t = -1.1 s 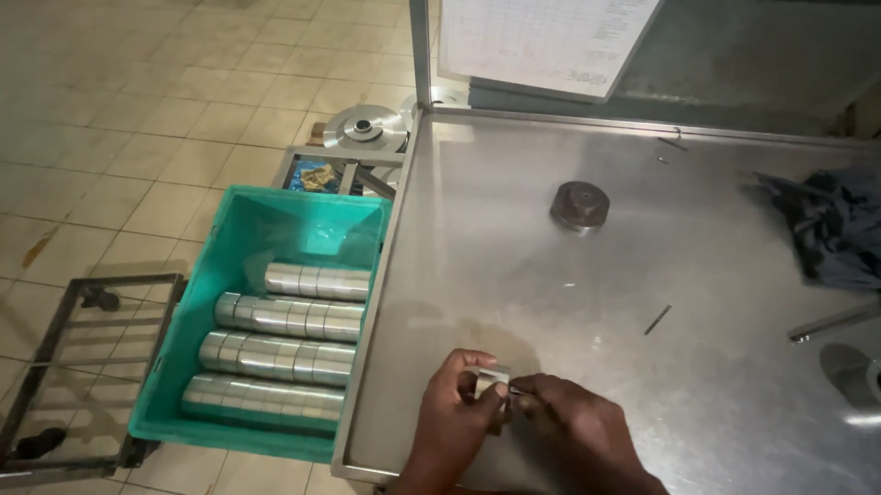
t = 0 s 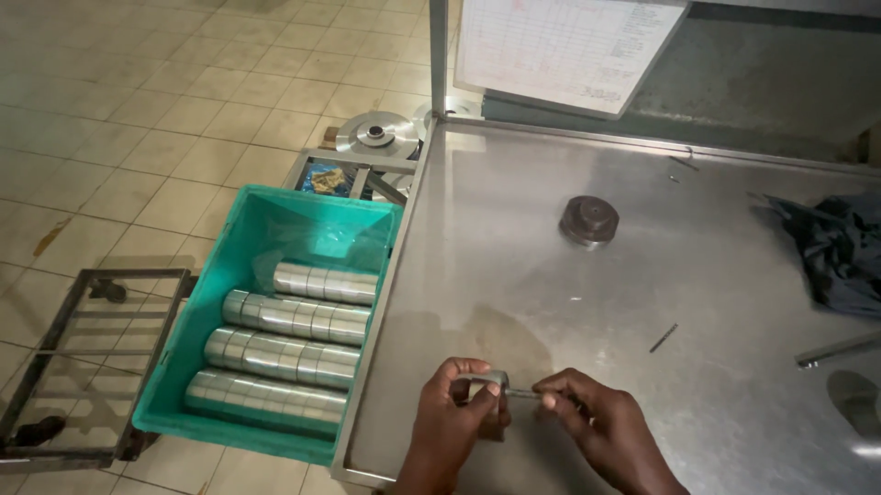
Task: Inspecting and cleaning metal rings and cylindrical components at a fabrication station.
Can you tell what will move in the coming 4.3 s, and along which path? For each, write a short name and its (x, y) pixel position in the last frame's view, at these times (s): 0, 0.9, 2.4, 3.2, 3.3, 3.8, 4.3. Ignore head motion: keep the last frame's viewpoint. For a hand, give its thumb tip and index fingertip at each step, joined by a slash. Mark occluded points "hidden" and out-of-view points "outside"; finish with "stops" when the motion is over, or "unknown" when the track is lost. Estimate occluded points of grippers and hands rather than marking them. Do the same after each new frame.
left hand: (497, 386)/(488, 371) (497, 382)/(489, 373) (505, 396)/(501, 379) stops
right hand: (546, 400)/(545, 393) (550, 390)/(548, 395) (534, 407)/(541, 406) (538, 401)/(542, 382) (534, 406)/(542, 381) (527, 411)/(540, 401) (527, 412)/(543, 386)

